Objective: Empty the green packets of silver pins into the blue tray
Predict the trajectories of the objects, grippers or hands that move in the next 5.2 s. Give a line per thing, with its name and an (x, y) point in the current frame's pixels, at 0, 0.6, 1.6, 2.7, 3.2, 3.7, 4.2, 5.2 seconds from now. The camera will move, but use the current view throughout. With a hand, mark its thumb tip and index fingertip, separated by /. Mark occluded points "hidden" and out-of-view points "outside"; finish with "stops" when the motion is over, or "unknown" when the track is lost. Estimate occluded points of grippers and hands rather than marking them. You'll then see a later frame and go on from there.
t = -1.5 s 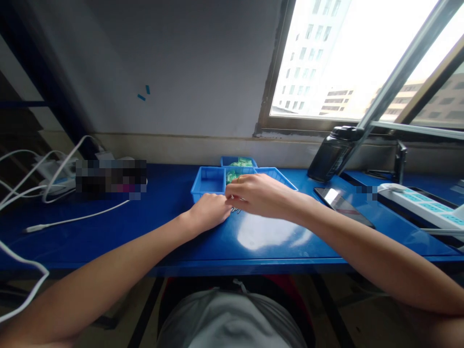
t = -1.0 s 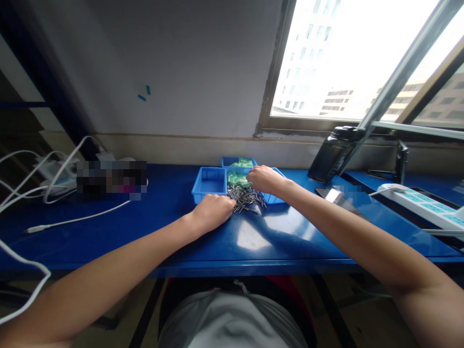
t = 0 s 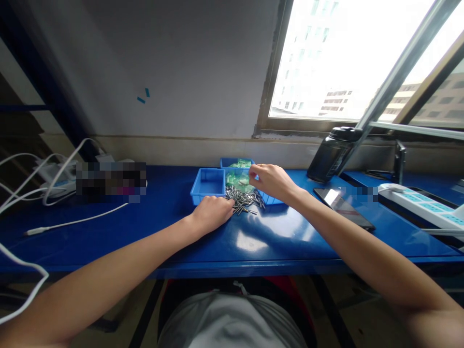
translucent green packet: (244, 179) (245, 178) (252, 180) (242, 211) (244, 221) (242, 220) (244, 216) (246, 212)
left hand: (232, 208)/(227, 210) (235, 209)/(230, 212) (247, 223)/(244, 214) (233, 216)/(229, 220) (234, 218)/(227, 221) (234, 218)/(229, 221) (241, 224)/(234, 227) (243, 212)/(238, 218)
right hand: (253, 177)/(252, 178) (252, 170)/(251, 174) (265, 176)/(261, 177) (252, 209)/(251, 211) (252, 219)/(255, 222) (248, 222)/(257, 223) (249, 226)/(257, 222) (255, 215)/(251, 215)

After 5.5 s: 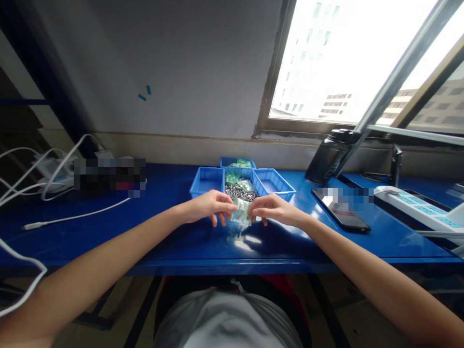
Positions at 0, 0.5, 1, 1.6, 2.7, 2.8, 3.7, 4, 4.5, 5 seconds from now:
translucent green packet: (241, 213) (241, 217) (249, 212) (246, 211) (245, 214) (245, 215) (244, 217) (244, 218) (244, 215) (245, 202)
left hand: (241, 208)/(235, 212) (243, 223)/(236, 223) (247, 223)/(247, 223) (245, 212)/(233, 211) (244, 223)/(244, 211) (245, 222)/(244, 211) (240, 220)/(238, 214) (243, 221)/(240, 216) (244, 216)/(242, 213) (242, 196)/(233, 217)
right hand: (252, 213)/(247, 217) (252, 221)/(246, 221) (250, 221)/(248, 223) (251, 218)/(247, 212) (250, 220)/(242, 209) (249, 219)/(243, 209) (248, 216)/(243, 210) (248, 216)/(245, 211) (248, 219)/(248, 215) (250, 209)/(254, 208)

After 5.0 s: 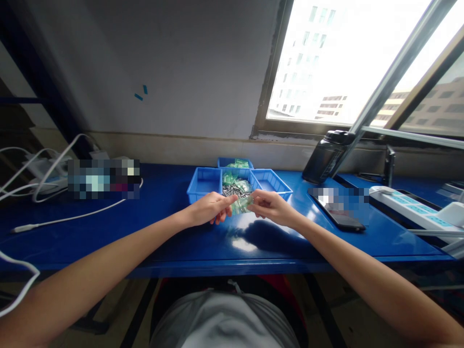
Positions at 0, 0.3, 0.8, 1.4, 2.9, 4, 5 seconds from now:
translucent green packet: (242, 203) (243, 205) (241, 208) (239, 212) (242, 203) (240, 208) (242, 209)
left hand: (239, 197)/(230, 217) (238, 194)/(235, 211) (238, 214)/(233, 213) (242, 216)/(235, 217) (233, 199)/(235, 205) (236, 209)/(236, 209) (241, 213)/(251, 207)

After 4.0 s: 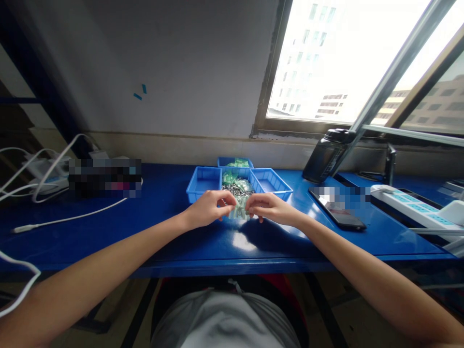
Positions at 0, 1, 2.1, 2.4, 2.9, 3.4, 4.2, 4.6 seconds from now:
translucent green packet: (240, 208) (242, 209) (243, 200) (242, 197) (240, 196) (241, 153) hidden hidden
left hand: (236, 208)/(236, 209) (241, 213)/(251, 206) (236, 200)/(241, 201) (236, 201)/(239, 199) (234, 201)/(237, 198) (229, 217)/(233, 218) stops
right hand: (250, 212)/(246, 213) (246, 214)/(244, 212) (251, 203)/(241, 201) (253, 204)/(247, 204) (253, 200)/(245, 202) (248, 162)/(243, 159) (237, 178)/(232, 177) (236, 175)/(236, 179)

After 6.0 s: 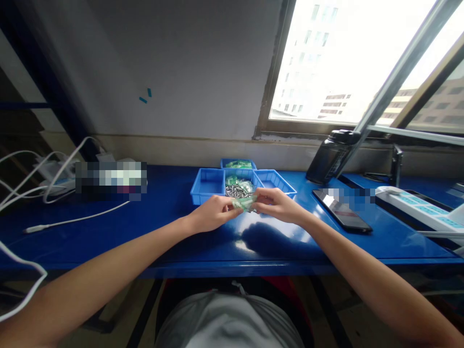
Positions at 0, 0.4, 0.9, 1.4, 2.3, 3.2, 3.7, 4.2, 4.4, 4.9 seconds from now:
translucent green packet: (245, 202) (244, 204) (244, 205) (247, 201) (247, 210) (245, 211) (245, 213) (246, 215) (246, 216) (243, 212)
left hand: (244, 209)/(234, 217) (245, 213)/(236, 218) (246, 214)/(235, 218) (244, 205)/(240, 217) (246, 215)/(239, 221) (249, 218)/(235, 222) stops
right hand: (252, 207)/(256, 208) (249, 210)/(252, 212) (248, 214)/(253, 216) (249, 214)/(249, 216) (245, 223)/(247, 230) (243, 218)/(248, 228) (245, 217)/(250, 227) (248, 221)/(250, 229) stops

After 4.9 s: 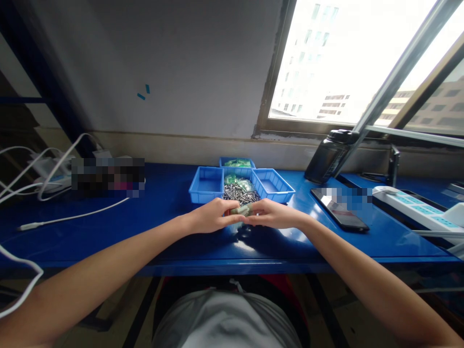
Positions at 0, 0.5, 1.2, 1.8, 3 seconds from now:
left hand: (246, 219)/(232, 221) (244, 216)/(236, 219) (242, 211)/(236, 218) (242, 209)/(233, 218) (235, 195)/(235, 212)
right hand: (246, 222)/(249, 226) (246, 215)/(250, 221) (247, 213)/(248, 221) (248, 211)/(250, 212) (254, 208)/(253, 203)

